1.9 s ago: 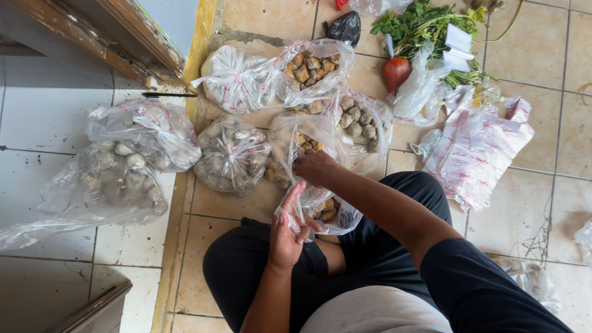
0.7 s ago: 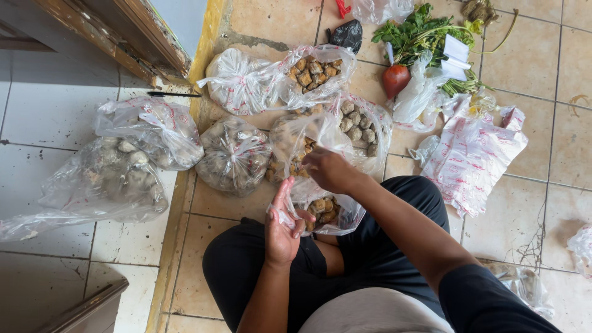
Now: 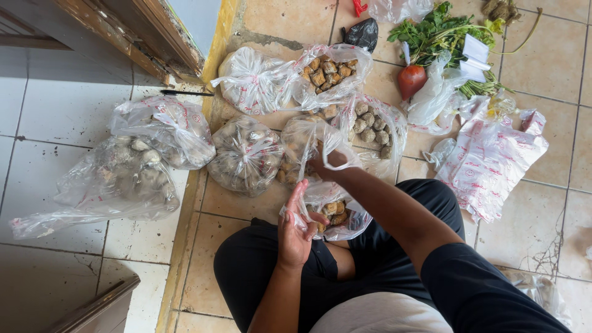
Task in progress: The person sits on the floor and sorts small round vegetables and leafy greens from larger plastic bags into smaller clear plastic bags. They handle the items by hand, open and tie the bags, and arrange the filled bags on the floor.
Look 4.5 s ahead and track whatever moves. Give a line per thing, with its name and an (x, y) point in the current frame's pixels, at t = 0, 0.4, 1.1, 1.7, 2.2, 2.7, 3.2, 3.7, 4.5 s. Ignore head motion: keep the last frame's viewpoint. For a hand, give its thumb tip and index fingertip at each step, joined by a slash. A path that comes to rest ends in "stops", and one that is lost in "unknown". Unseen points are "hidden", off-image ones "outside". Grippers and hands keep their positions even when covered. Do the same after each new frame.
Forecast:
small clear bag of brown pieces: (333, 211) (341, 217) (337, 206) (339, 209) (350, 231) (353, 232) (342, 208) (342, 212) (352, 229)
large clear bag of brown pieces: (307, 148) (307, 148) (309, 149) (312, 153) (331, 173) (317, 154) (306, 118) (287, 107) (287, 107)
left hand: (283, 211)/(301, 182) (277, 218)/(296, 183) (292, 213)/(313, 189) (289, 212)/(305, 187) (288, 226)/(306, 194) (330, 235)/(344, 211) (335, 206)/(341, 196) (312, 202)/(319, 197) (332, 218)/(326, 220)
right hand: (314, 164)/(310, 153) (344, 225)/(332, 212) (328, 163)/(326, 154) (330, 174)/(325, 163) (355, 211)/(348, 195) (327, 176)/(321, 166) (311, 71)/(316, 91) (330, 140)/(335, 128) (377, 209)/(368, 197)

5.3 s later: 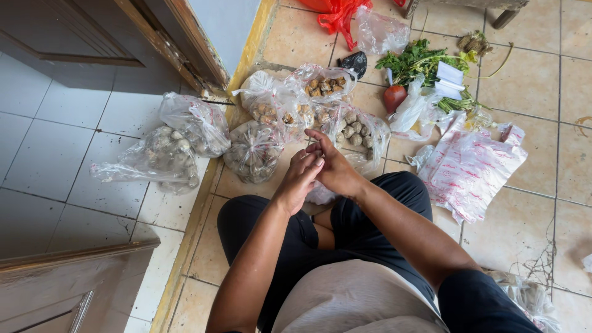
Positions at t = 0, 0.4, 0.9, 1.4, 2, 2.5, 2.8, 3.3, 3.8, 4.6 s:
small clear bag of brown pieces: (320, 191) (327, 179) (351, 180) (340, 174) (338, 190) (346, 189) (371, 172) (310, 178) (314, 184) (319, 156)
left hand: (316, 162)/(316, 153) (338, 193)/(305, 144) (349, 162)/(349, 160) (336, 165)/(331, 166) (330, 195)/(329, 183) (325, 179)/(343, 186) (363, 182)/(365, 203) (310, 181)/(307, 182) (303, 175)/(302, 175) (304, 161)/(319, 163)
right hand: (308, 174)/(306, 132) (317, 166)/(302, 132) (266, 109)/(258, 79) (322, 79)/(327, 61) (333, 200)/(338, 197) (334, 209)/(342, 207) (342, 226)/(340, 222) (319, 158)/(315, 160) (311, 152)/(315, 151) (317, 170)/(318, 166)

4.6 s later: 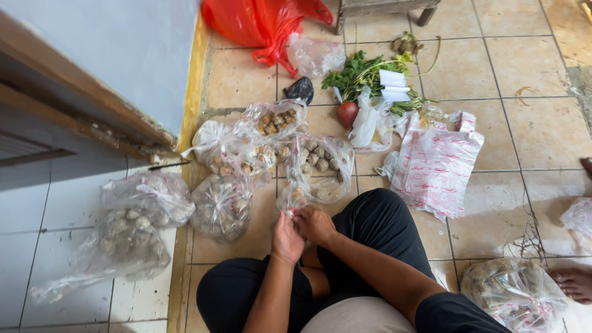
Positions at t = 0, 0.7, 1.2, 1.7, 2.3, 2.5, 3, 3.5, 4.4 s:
clear plastic carrier bag: hidden hidden hidden hidden (446, 171) (440, 169) (456, 172) (421, 204) (387, 236)
left hand: (280, 210)/(296, 207) (303, 212)/(301, 213) (302, 217)/(299, 220) (277, 209)/(269, 200) (311, 232)/(311, 221) (299, 237)/(299, 230) (412, 229)/(402, 210) (356, 213)/(360, 217) (368, 230)/(381, 247)
right hand: (295, 216)/(295, 211) (304, 216)/(301, 207) (297, 217)/(295, 210) (326, 185)/(329, 166) (425, 192)/(420, 186) (433, 185)/(436, 182) (434, 204)/(438, 204) (559, 214)/(553, 205) (380, 275)/(375, 261)

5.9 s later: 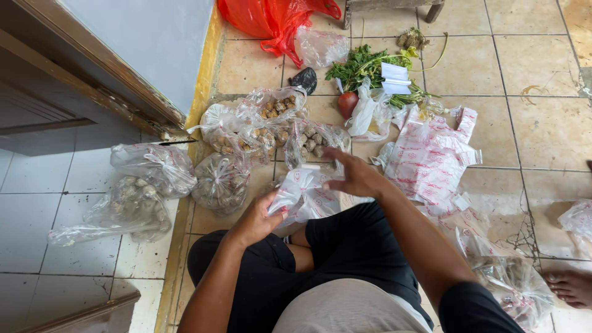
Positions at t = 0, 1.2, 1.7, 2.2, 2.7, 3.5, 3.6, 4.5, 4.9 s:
small clear bag of brown pieces: (286, 193) (286, 193) (286, 193) (280, 198) (312, 216) (296, 197) (296, 198) (293, 199) (296, 205)
clear plastic carrier bag: (303, 192) (255, 165) (232, 198) (226, 191) (276, 186) (293, 194) (294, 195) (293, 197) (298, 202)
left hand: (286, 213)/(291, 192) (213, 197)/(200, 185) (204, 205)/(187, 178) (215, 185)/(210, 177) (289, 195)/(292, 189) (246, 199)/(243, 181) (245, 202)/(243, 186) (244, 202)/(250, 187) (245, 209)/(254, 194)
right hand: (331, 187)/(329, 156) (288, 138)/(288, 132) (284, 186)/(273, 157) (288, 200)/(286, 192) (309, 188)/(305, 192) (349, 155)/(348, 155) (378, 131)/(378, 133) (409, 130)/(414, 134) (343, 94)/(347, 92)

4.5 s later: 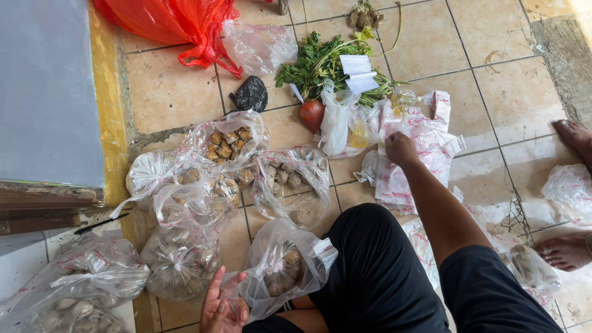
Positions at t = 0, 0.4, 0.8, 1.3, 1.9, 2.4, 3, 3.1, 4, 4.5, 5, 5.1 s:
small clear bag of brown pieces: (282, 266) (285, 266) (286, 265) (275, 308) (297, 311) hidden hidden hidden hidden hidden hidden hidden
clear plastic carrier bag: (282, 265) (288, 265) (287, 264) (277, 293) (288, 295) (281, 282) (276, 277) (276, 277) (278, 274) (279, 273) (281, 275) (287, 285)
red tomato-like pouch: (312, 114) (315, 111) (312, 125) (331, 168) hidden hidden hidden hidden hidden hidden hidden (262, 309)
folded white paper: (358, 73) (358, 73) (358, 73) (358, 73) (358, 73) (358, 73) (342, 111) (330, 129) (348, 126) stops
handful of leafy greens: hidden hidden hidden hidden hidden hidden hidden hidden (362, 63) (389, 18) (387, 62) (350, 119)
crumpled white plastic bag: (346, 122) (346, 122) (350, 119) (331, 138) (341, 163) stops
left hand: (223, 300)/(222, 267) (226, 302)/(229, 268) (230, 301)/(234, 269) outside/(218, 287) outside/(220, 331) (248, 293)/(239, 273) (243, 283)/(238, 269) (244, 280)/(240, 267) unknown
right hand: (387, 135)/(391, 137) (306, 109)/(309, 103) (309, 126)/(310, 125) (332, 156)/(332, 160) (251, 315)/(248, 307) (373, 127)/(373, 123) (342, 116)/(347, 111) (335, 140)/(339, 137) (377, 70)/(381, 69) (416, 16)/(417, 26) (413, 68)/(399, 67) (383, 122)/(368, 117)

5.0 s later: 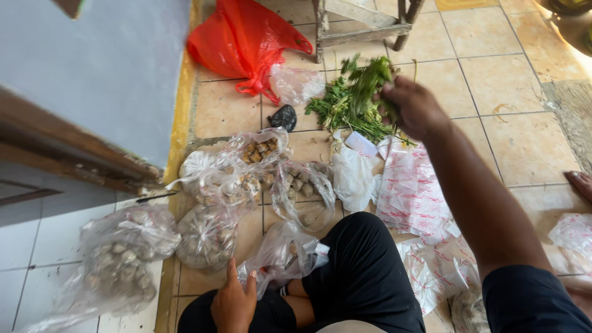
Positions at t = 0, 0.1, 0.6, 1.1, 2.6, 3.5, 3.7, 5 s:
clear plastic carrier bag: (285, 254) (286, 256) (277, 275) (277, 275) (271, 260) (284, 253) (292, 253) (292, 250)
handful of leafy greens: (370, 81) (341, 118) (253, 238) (373, 147) hidden hidden hidden hidden
small sprig of leafy greens: hidden hidden hidden (288, 217) (300, 296) (289, 261) hidden hidden
left hand: (247, 272)/(229, 259) (249, 269)/(229, 258) (277, 235)/(285, 228) (277, 212)/(281, 218) (250, 305)/(240, 280) (256, 306)/(256, 283) (278, 320)/(272, 312) (112, 245)/(107, 251)
right hand: (387, 85)/(379, 85) (364, 120)/(355, 118) (286, 228)/(277, 225) (402, 179)/(395, 182) (265, 278)/(263, 283) (278, 257)/(278, 250) (275, 251)/(279, 232) (341, 192)/(340, 185)

